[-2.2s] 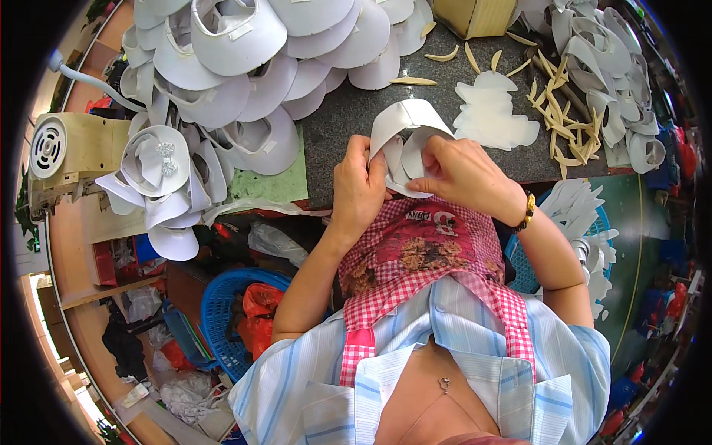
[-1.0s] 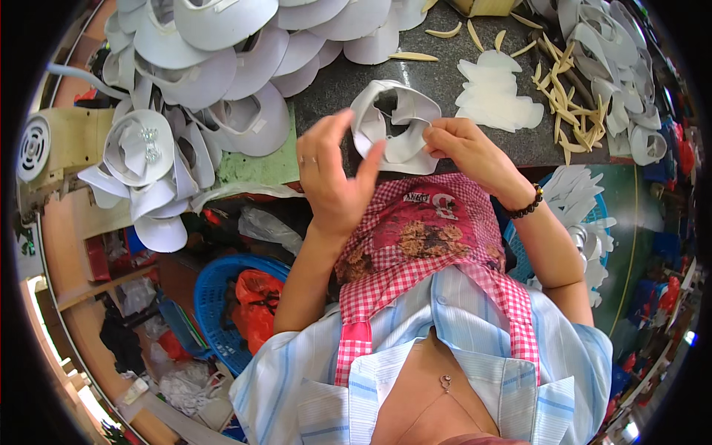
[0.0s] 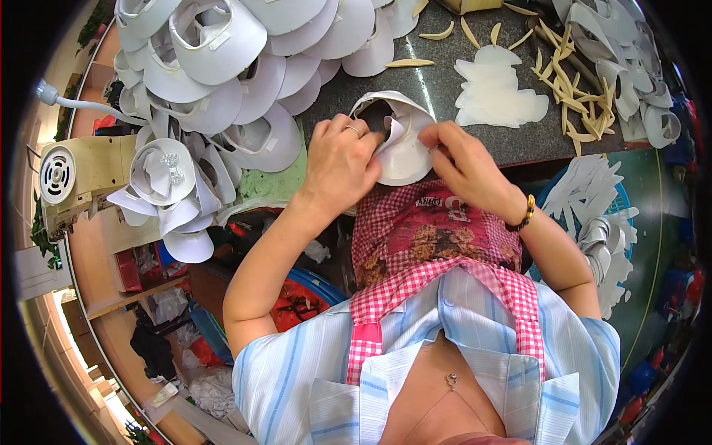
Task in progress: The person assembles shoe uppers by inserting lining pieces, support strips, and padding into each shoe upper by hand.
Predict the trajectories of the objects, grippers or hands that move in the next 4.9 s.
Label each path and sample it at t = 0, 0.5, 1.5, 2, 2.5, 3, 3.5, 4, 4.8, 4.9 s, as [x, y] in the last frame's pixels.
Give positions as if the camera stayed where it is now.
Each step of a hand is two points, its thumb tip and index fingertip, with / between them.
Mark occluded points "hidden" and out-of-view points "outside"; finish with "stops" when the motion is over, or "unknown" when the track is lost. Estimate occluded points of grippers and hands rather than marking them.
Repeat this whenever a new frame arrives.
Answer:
white shoe upper with sparkly bow: [395, 136] [390, 144] [392, 146] [387, 145] [379, 143] [371, 152] [360, 156] [354, 163] [365, 157] [362, 146]
left hand: [376, 161]/[373, 138] [372, 170]/[381, 147] [389, 189]/[394, 171] [380, 193]/[389, 165] [357, 192]/[358, 181] [330, 186]/[338, 166] [325, 190]/[330, 172] [331, 197]/[344, 181] [387, 188]/[391, 153] [387, 186]/[399, 156]
right hand: [435, 152]/[432, 142] [416, 143]/[433, 139] [427, 161]/[438, 162] [415, 181]/[409, 154] [401, 200]/[381, 162] [395, 213]/[389, 189] [368, 200]/[362, 180] [389, 195]/[369, 174] [415, 150]/[425, 144] [403, 151]/[397, 134]

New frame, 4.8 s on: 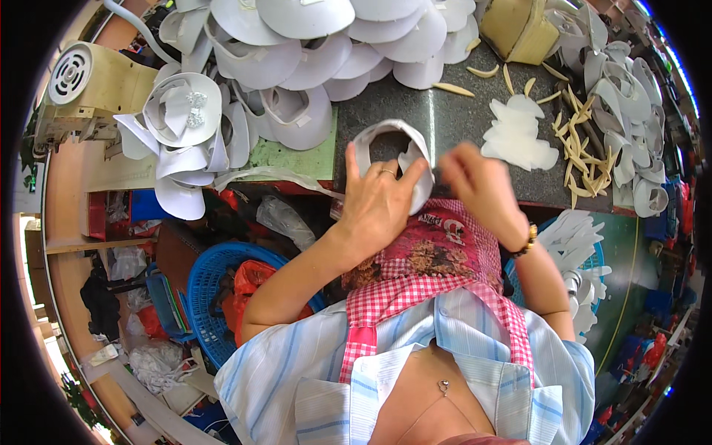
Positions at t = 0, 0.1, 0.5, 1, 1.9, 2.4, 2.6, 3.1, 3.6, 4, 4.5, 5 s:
white shoe upper with sparkly bow: [394, 158] [392, 147] [419, 140] [434, 155] [413, 155] [410, 160] [412, 160] [451, 147] [444, 139] [446, 136] [465, 137] [444, 136]
left hand: [405, 193]/[420, 161] [404, 191]/[424, 166] [417, 188]/[425, 163] [416, 190]/[424, 172] [380, 199]/[394, 179] [375, 203]/[387, 184] [377, 206]/[385, 188] [435, 185]/[444, 159] [423, 182]/[433, 157] [427, 180]/[434, 157] [452, 184]/[452, 161] [402, 126]/[422, 123]
right hand: [444, 163]/[452, 162] [445, 159]/[445, 142] [452, 164]/[447, 154] [455, 190]/[446, 172] [435, 205]/[423, 182] [440, 207]/[426, 178] [443, 208]/[428, 178] [469, 177]/[458, 143] [463, 181]/[455, 153] [474, 178]/[468, 163] [485, 142]/[467, 134] [451, 188]/[457, 171]

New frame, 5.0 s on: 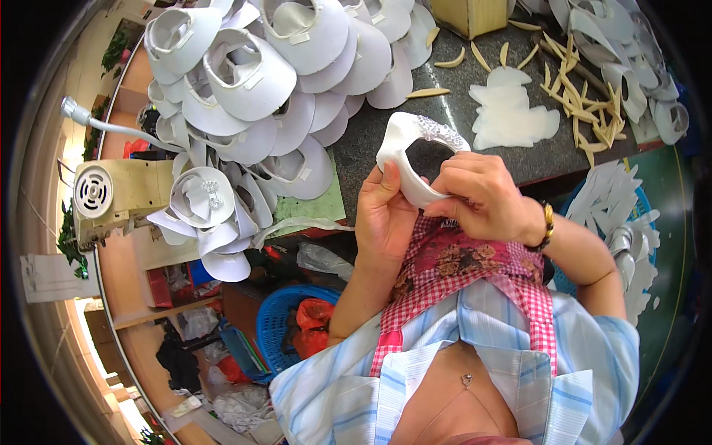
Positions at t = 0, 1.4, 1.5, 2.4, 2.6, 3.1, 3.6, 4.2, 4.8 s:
white shoe upper with sparkly bow: [418, 156] [444, 138] [443, 158] [425, 145] [425, 142] [421, 139] [414, 134] [423, 219] [438, 264]
left hand: [377, 160]/[398, 148] [453, 188]/[436, 146] [436, 194]/[430, 158] [409, 205]/[419, 201] [412, 203]/[425, 196] [410, 192]/[421, 184] [410, 197]/[420, 198] [423, 249]/[426, 224] [449, 274]/[449, 255]
right hand: [437, 205]/[439, 186] [450, 198]/[448, 183] [481, 204]/[475, 178] [438, 193]/[444, 182] [437, 192]/[442, 181] [438, 182]/[441, 170] [426, 175]/[432, 161] [454, 223]/[449, 211] [470, 272]/[463, 256]

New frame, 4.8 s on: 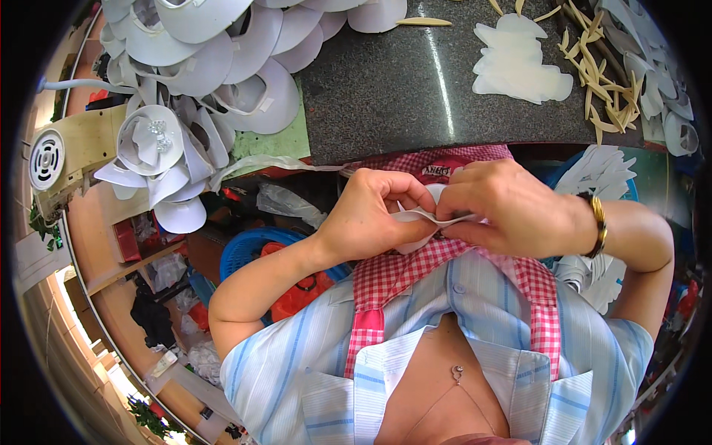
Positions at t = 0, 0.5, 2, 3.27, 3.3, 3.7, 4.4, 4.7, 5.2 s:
white shoe upper with sparkly bow: [418, 220] [448, 191] [435, 217] [397, 97] [397, 96] [387, 75] [429, 96] [432, 115] [442, 98]
left hand: [429, 233]/[431, 210] [434, 242]/[429, 233] [428, 252]/[424, 238] [366, 100]/[381, 91] [366, 103]/[381, 94] [338, 78]/[357, 71] [422, 143]/[409, 140] [421, 154]/[415, 153] [446, 166]/[433, 162]
right hand: [456, 236]/[450, 216] [464, 257]/[461, 239] [447, 235]/[448, 213] [417, 159]/[429, 149] [422, 168]/[431, 158] [443, 172]/[434, 129] [436, 95]/[434, 79] [438, 107]/[430, 97] [457, 90]/[445, 91]

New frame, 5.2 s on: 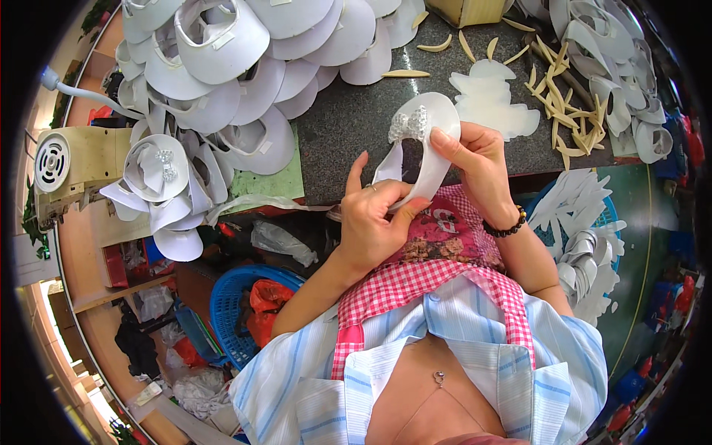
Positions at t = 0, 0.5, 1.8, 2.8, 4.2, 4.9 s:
white shoe upper with sparkly bow: [423, 145] [411, 134] [426, 152] [596, 229] hidden hidden
white shoe upper with tape tab: [220, 39] [220, 39] [220, 39] [220, 39] [190, 70] [386, 119]
left hand: [427, 203]/[415, 201] [365, 140]/[384, 135] [410, 196]/[372, 105] [415, 144]/[421, 132] [190, 84]/[189, 67] [397, 150]/[390, 130]
right hand: [435, 137]/[426, 138] [468, 115]/[474, 104] [471, 215]/[457, 188] [590, 247]/[584, 254] [297, 15]/[273, 0] [517, 132]/[519, 123]

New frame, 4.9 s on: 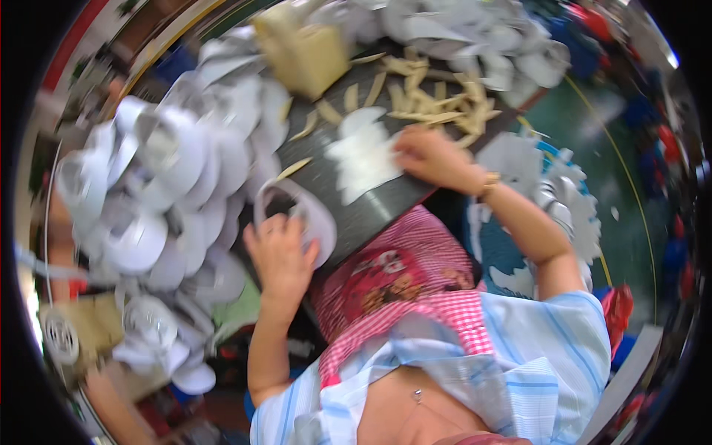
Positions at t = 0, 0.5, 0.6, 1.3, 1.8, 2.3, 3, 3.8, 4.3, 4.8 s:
stack of flat white lining pieces: [365, 154] [350, 153] [351, 150] [366, 148] [363, 146] [344, 125] [341, 112] [349, 137] [359, 141] [353, 151]
left hand: [313, 242]/[298, 230] [348, 179]/[357, 149] [341, 181]/[351, 150] [361, 193]/[357, 189] [363, 192]/[357, 181] [340, 167]/[335, 150] [344, 161]/[344, 147] [355, 178]/[334, 163] [354, 180]/[342, 174] [353, 175]/[337, 175]
right hand: [400, 162]/[398, 152] [356, 174]/[362, 142] [356, 175]/[360, 141] [383, 154]/[392, 137] [386, 146]/[378, 156] [351, 156]/[342, 166] [337, 179]/[337, 174] [365, 159]/[353, 163] [370, 166]/[356, 164] [359, 180]/[354, 172]

